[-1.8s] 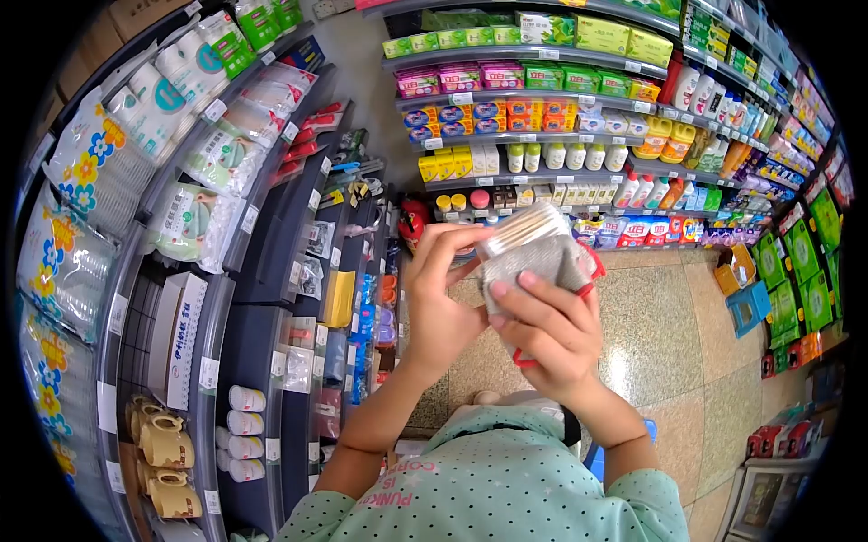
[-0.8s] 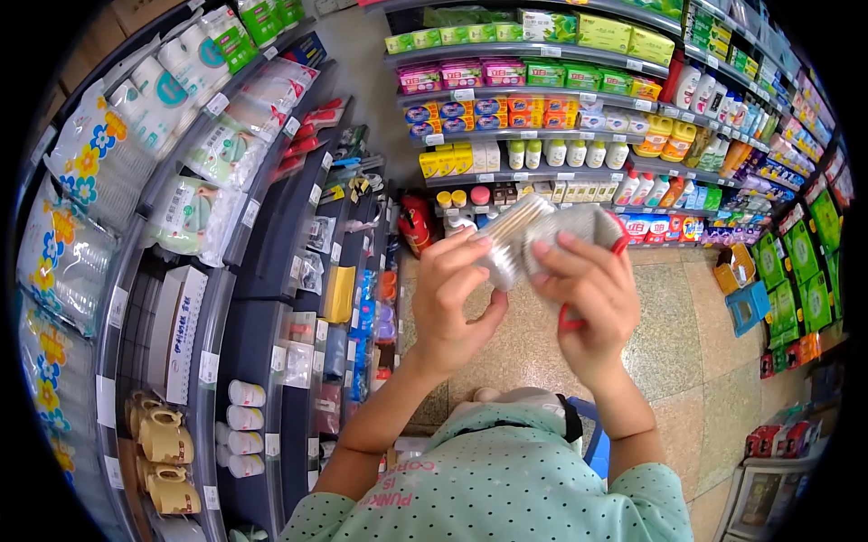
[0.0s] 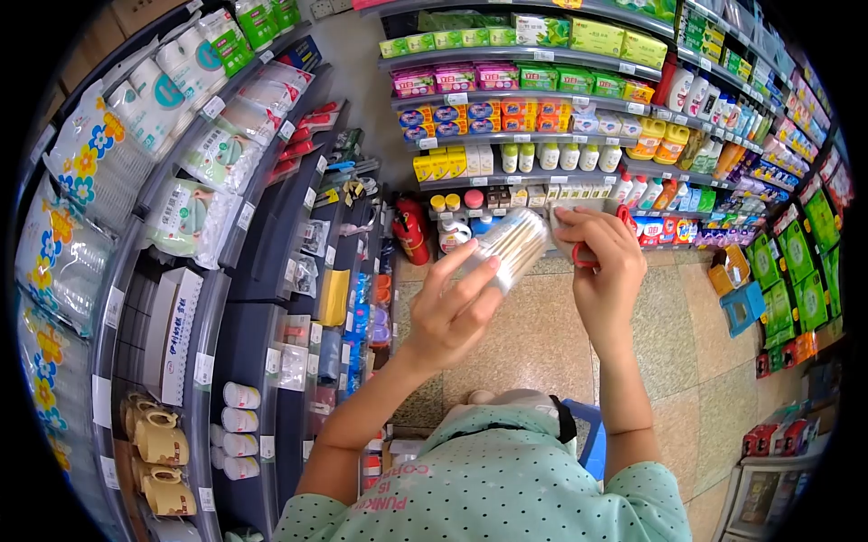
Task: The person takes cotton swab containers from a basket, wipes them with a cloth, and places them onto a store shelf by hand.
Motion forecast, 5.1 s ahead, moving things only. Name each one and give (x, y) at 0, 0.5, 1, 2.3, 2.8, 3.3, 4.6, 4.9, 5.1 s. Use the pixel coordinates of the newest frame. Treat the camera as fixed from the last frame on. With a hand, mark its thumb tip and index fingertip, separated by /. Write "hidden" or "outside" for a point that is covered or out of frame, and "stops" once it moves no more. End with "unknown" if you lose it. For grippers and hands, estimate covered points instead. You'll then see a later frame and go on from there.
clear cotton swab container: (509, 249) (491, 262) (507, 249) (487, 271) (489, 279) (484, 276) (461, 263) (433, 279) (408, 292)
gray cloth with red trim: (586, 233) (542, 240) (577, 252) (523, 281) (574, 255) (534, 299) (526, 281) (500, 270) (470, 271)
left hand: (494, 293)/(495, 292) (494, 299)/(490, 304) (492, 291)/(461, 239) (485, 295)/(482, 243) (481, 298)/(479, 246) (484, 293)/(471, 246) (475, 297)/(435, 245) (460, 308)/(413, 265) (427, 317)/(382, 280)
right hand: (581, 256)/(566, 237) (546, 283)/(529, 272) (570, 269)/(570, 243) (515, 342)/(509, 334) (558, 294)/(556, 297) (540, 341)/(514, 328) (530, 301)/(523, 285) (495, 294)/(489, 302) (468, 293)/(464, 302)

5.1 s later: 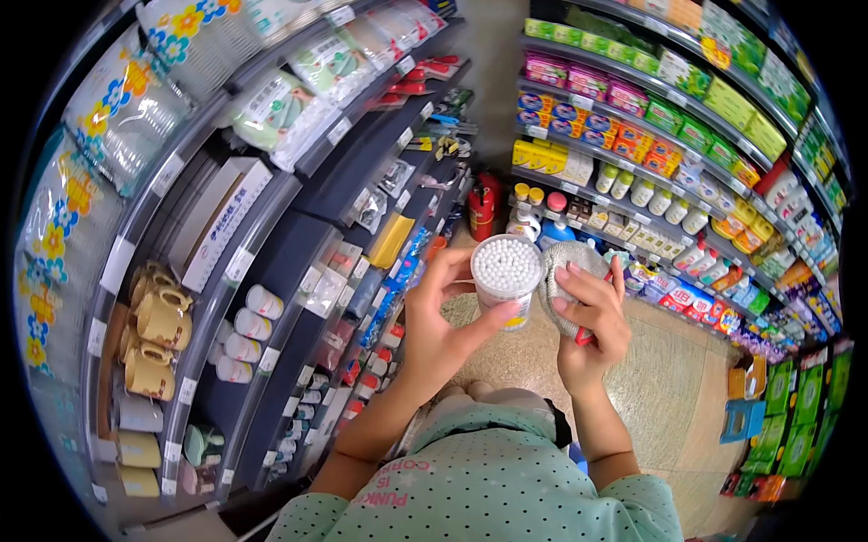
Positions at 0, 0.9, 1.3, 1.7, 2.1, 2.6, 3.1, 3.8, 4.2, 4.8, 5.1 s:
clear cotton swab container: (506, 278) (372, 330) (309, 365) (274, 349) (260, 331) (256, 324) stops
gray cloth with red trim: (571, 282) (408, 302) (356, 337) (334, 327) (313, 339) (314, 342) (313, 345) (315, 346) (317, 349) (331, 357) (341, 361)
clear cotton swab container: (254, 325) (254, 325) (254, 325) (254, 325) (254, 325) (240, 313) stops
left hand: (515, 310)/(483, 255) (387, 341)/(330, 333) (322, 366)/(285, 367) (283, 348)/(254, 353) (263, 331)/(236, 336) (260, 326)/(229, 323) (259, 317)/(229, 318) (261, 321)/(229, 321) (259, 333)/(237, 326) (256, 328)/(238, 325) (268, 341)/(240, 339)
right hand: (559, 302)/(555, 310) (419, 320)/(401, 329) (368, 348)/(357, 359) (345, 343)/(336, 351) (322, 361)/(317, 364) (322, 361)/(317, 364) (322, 363)/(315, 366) (323, 364)/(315, 367) (328, 365)/(318, 370) (343, 368)/(333, 377) (352, 374)/(344, 383)

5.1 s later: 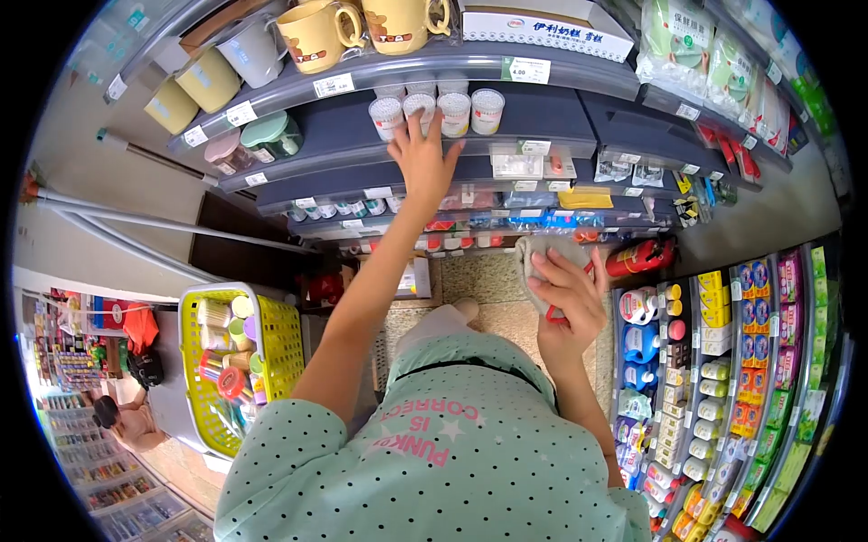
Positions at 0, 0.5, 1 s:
gray cloth with red trim: (548, 268) (476, 304) (325, 336)
left hand: (460, 144)/(442, 112) (426, 306)/(410, 283) (300, 352)/(279, 344)
right hand: (536, 285)/(528, 287) (471, 319)/(463, 322) (339, 347)/(321, 357)

